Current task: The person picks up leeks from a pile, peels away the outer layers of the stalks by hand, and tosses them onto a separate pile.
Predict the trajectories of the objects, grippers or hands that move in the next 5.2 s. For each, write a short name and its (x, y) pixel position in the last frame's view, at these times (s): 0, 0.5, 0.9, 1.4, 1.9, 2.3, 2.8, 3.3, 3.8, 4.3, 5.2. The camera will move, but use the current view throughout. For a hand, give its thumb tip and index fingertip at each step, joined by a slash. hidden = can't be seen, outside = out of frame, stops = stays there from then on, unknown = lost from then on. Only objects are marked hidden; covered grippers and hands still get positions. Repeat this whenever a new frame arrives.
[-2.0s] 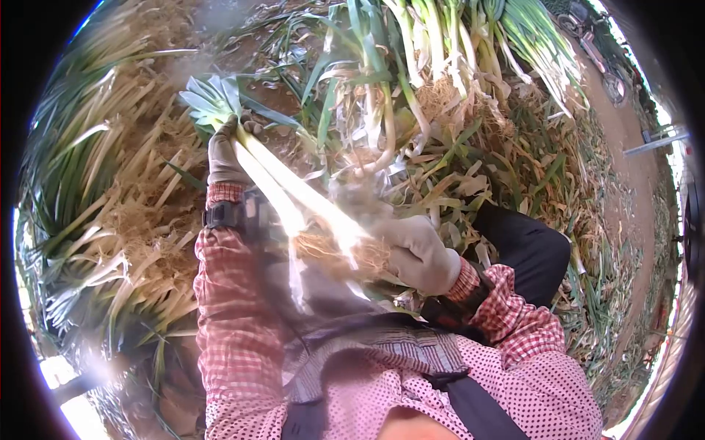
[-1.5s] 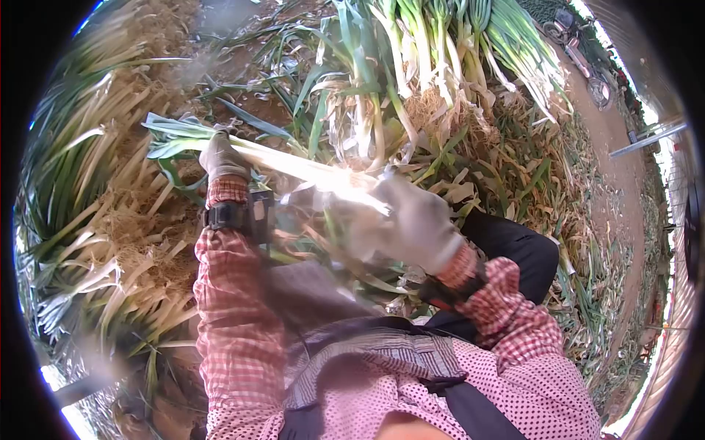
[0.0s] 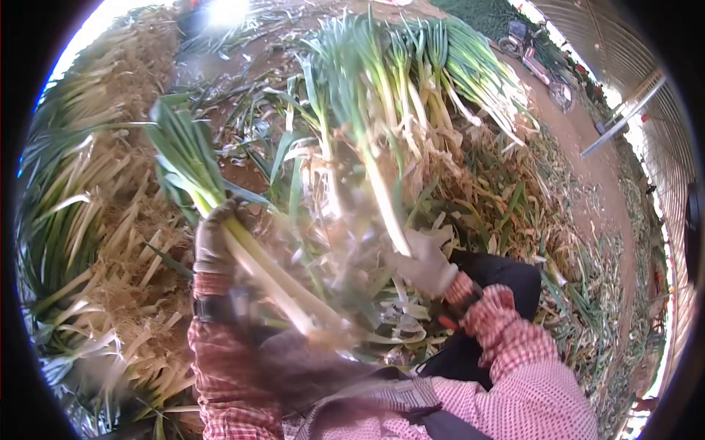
bunch of leeks: (242, 244) (299, 276) (238, 260) (250, 273) (238, 258) (244, 261) (259, 246) (251, 248) (251, 249) (247, 251) (231, 243)
curved leek: (372, 176) (310, 257) (245, 248) (257, 258) (252, 254) (260, 256) (271, 228) (263, 231) (262, 231) (258, 235) hidden
left hand: (228, 202)/(232, 198) (294, 221)/(310, 228) (224, 210)/(229, 204) (235, 220)/(249, 203) (212, 214)/(220, 212) (220, 217)/(224, 214) (222, 212)/(220, 213) (214, 215)/(213, 215) (215, 214)/(214, 217) (208, 215)/(208, 215) (199, 215)/(206, 206)
right hand: (389, 250)/(388, 232) (356, 323)/(344, 306) (400, 341)/(386, 326) (308, 319)/(310, 319) (425, 311)/(430, 302) (337, 285)/(336, 272) (315, 292)/(329, 264) (310, 284)/(304, 264) (325, 305)/(327, 287) (379, 295)/(386, 291) (468, 223)/(457, 248)

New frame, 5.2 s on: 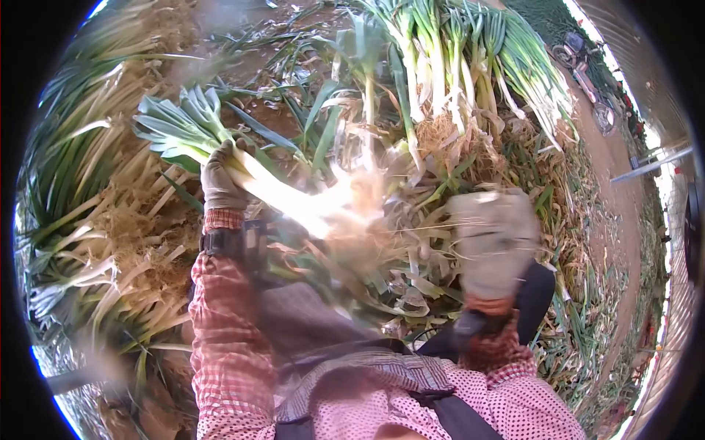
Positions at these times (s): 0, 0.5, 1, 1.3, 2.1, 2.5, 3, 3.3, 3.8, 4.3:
bunch of leeks: (253, 178) (254, 177) (249, 190) (240, 194) (272, 190) (312, 221) (43, 211) (70, 241) hidden hidden
leek: (369, 99) (369, 99) (369, 99) (369, 99) (369, 99) (369, 99) (369, 99) (369, 99) (367, 104) (288, 176)
left hand: (224, 144)/(234, 135) (237, 145)/(232, 131) (242, 151)/(253, 139) (234, 161)/(254, 141) (278, 174)/(268, 169) (340, 225)/(344, 219) (35, 205)/(37, 188) (60, 230)/(62, 230) (245, 139)/(256, 135) (260, 108)/(272, 116)
right hand: (512, 201)/(498, 222) (337, 223)/(349, 197) (466, 231)/(442, 206) (601, 262)/(590, 268) (324, 275)/(330, 255) (333, 279)/(314, 285) (303, 322)/(303, 311) (322, 291)/(329, 279) (360, 171)/(371, 150) (396, 270)/(383, 239)

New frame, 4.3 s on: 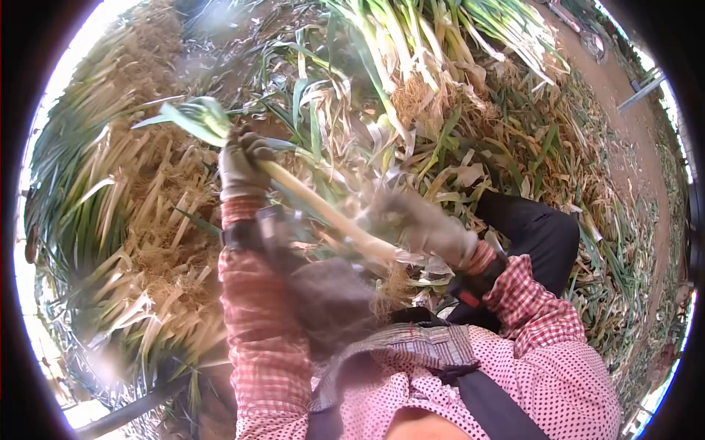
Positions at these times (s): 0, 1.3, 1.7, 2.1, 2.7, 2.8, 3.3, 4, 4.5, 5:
leek: (281, 176) (254, 195) (285, 182) (316, 202) (270, 191) (264, 195) (248, 196) (289, 206) (329, 200) (334, 198)
leek: hidden (357, 31) (348, 92) (322, 186) (271, 179) (262, 187) (241, 191) (283, 202) (322, 200) (314, 196)
left hand: (234, 125)/(245, 129) (230, 137)/(232, 147) (275, 132)/(287, 136) (290, 141)/(299, 148) (235, 145)/(234, 148) (221, 147)/(218, 148) (205, 162)/(205, 160) (278, 177)/(277, 167) (313, 176)/(314, 175) (317, 177)/(310, 166)
right hand: (391, 237)/(375, 210) (368, 93)/(383, 72) (380, 215)/(378, 205) (383, 286)/(389, 267) (352, 217)/(358, 197) (343, 219)/(346, 212) (382, 199)/(384, 177) (455, 206)/(464, 198) (352, 243)/(350, 234) (281, 74)/(284, 83)

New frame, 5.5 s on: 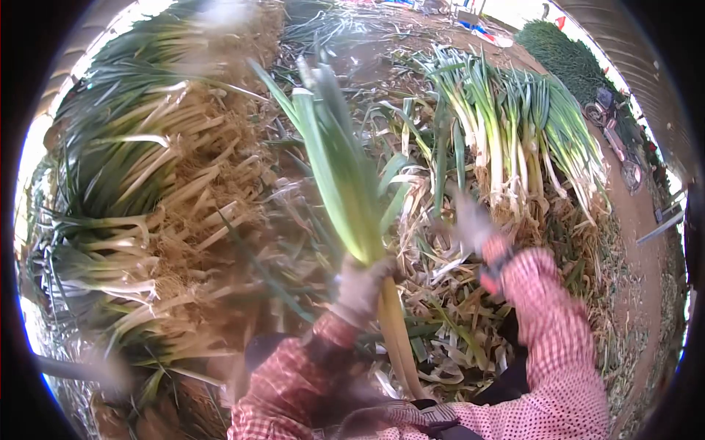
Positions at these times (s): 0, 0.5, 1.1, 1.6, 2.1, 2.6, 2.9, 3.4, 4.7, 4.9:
leek: (383, 286) (394, 294) (64, 280) hidden hidden hidden hidden hidden hidden hidden
leek: (391, 286) (404, 291) (66, 276) hidden hidden hidden hidden hidden hidden hidden
bunch of leeks: hidden hidden hidden hidden (493, 154) (421, 251) (352, 234) (369, 247) (445, 269) (459, 271)
left hand: (390, 259)/(388, 251) (397, 257)/(389, 255) (64, 234)/(56, 244) (392, 262)/(389, 250) (414, 233)/(413, 228) (398, 188)/(404, 202) (341, 179)/(347, 188) (341, 186)/(341, 195) (456, 230)/(455, 235) (452, 228)/(458, 226)
right hand: (436, 234)/(447, 204) (437, 415)/(428, 390) (159, 314)/(135, 259) (447, 288)/(451, 275) (490, 201)/(497, 190) (467, 355)/(472, 316) (497, 401)/(498, 367) (422, 322)/(429, 317) (451, 368)/(456, 327) (484, 342)/(481, 311)

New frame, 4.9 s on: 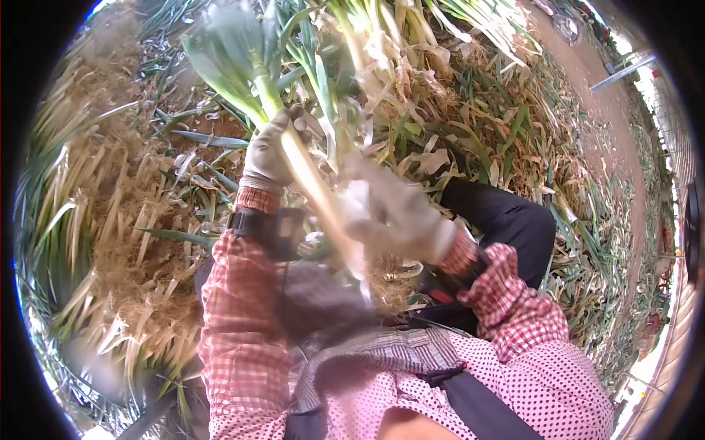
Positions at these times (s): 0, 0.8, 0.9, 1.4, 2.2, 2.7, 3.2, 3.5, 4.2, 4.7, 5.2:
bunch of leeks: (295, 154) (183, 182) (192, 180) (225, 185) (199, 190) (195, 175) (294, 196) (68, 282) hidden hidden hidden
leek: hidden hidden hidden hidden hidden hidden hidden hidden hidden (314, 24) (193, 184)
left hand: (280, 113)/(294, 107) (162, 145)/(173, 136) (177, 145)/(186, 138) (190, 139)/(210, 127) (165, 153)/(165, 157) (165, 148)/(174, 144) (280, 139)/(289, 139) (40, 249)/(46, 231) (214, 158)/(212, 143) (244, 108)/(250, 107) (144, 158)/(151, 154)
right hand: (348, 230)/(344, 190) (305, 100)/(317, 92) (300, 103)/(311, 89) (297, 233)/(281, 217) (300, 232)/(313, 215) (287, 223)/(283, 204) (346, 247)/(320, 269) (179, 375)/(163, 344) (276, 171)/(280, 156) (315, 77)/(319, 54) (335, 243)/(320, 222)

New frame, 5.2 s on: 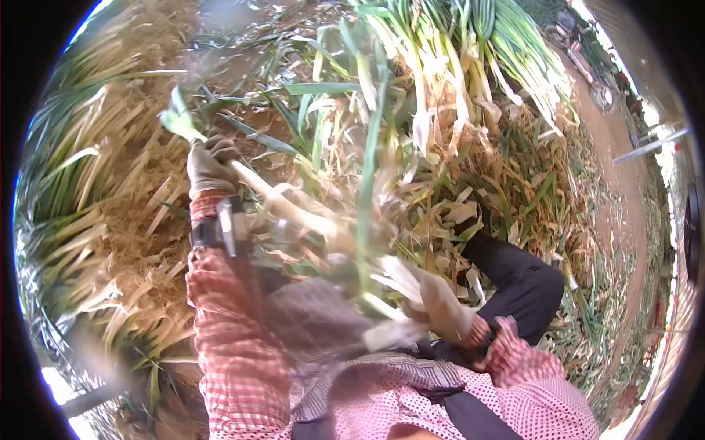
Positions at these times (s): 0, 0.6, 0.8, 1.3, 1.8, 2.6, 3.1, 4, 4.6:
leek: (251, 178) (233, 174) (255, 169) (315, 167) (252, 192) (252, 202) (254, 196) (257, 176) (281, 183)
leek: hidden hidden hidden (324, 151) (271, 184) (273, 176) (268, 172) (257, 186) (280, 201)
leek: hidden hidden hidden hidden hidden hidden hidden (385, 37) (334, 134)
left hand: (204, 132)/(215, 131) (193, 132)/(209, 134) (243, 119)/(249, 126) (296, 112)/(312, 116) (214, 143)/(214, 150) (215, 141)/(218, 148) (223, 146)/(228, 148) (252, 128)/(253, 138) (285, 132)/(286, 141)
right hand: (410, 285)/(389, 259) (390, 272)/(389, 270) (400, 135)/(409, 127) (364, 229)/(355, 200) (356, 272)/(369, 249) (369, 277)/(377, 255) (403, 371)/(412, 365) (393, 59)/(404, 51) (359, 180)/(361, 174)

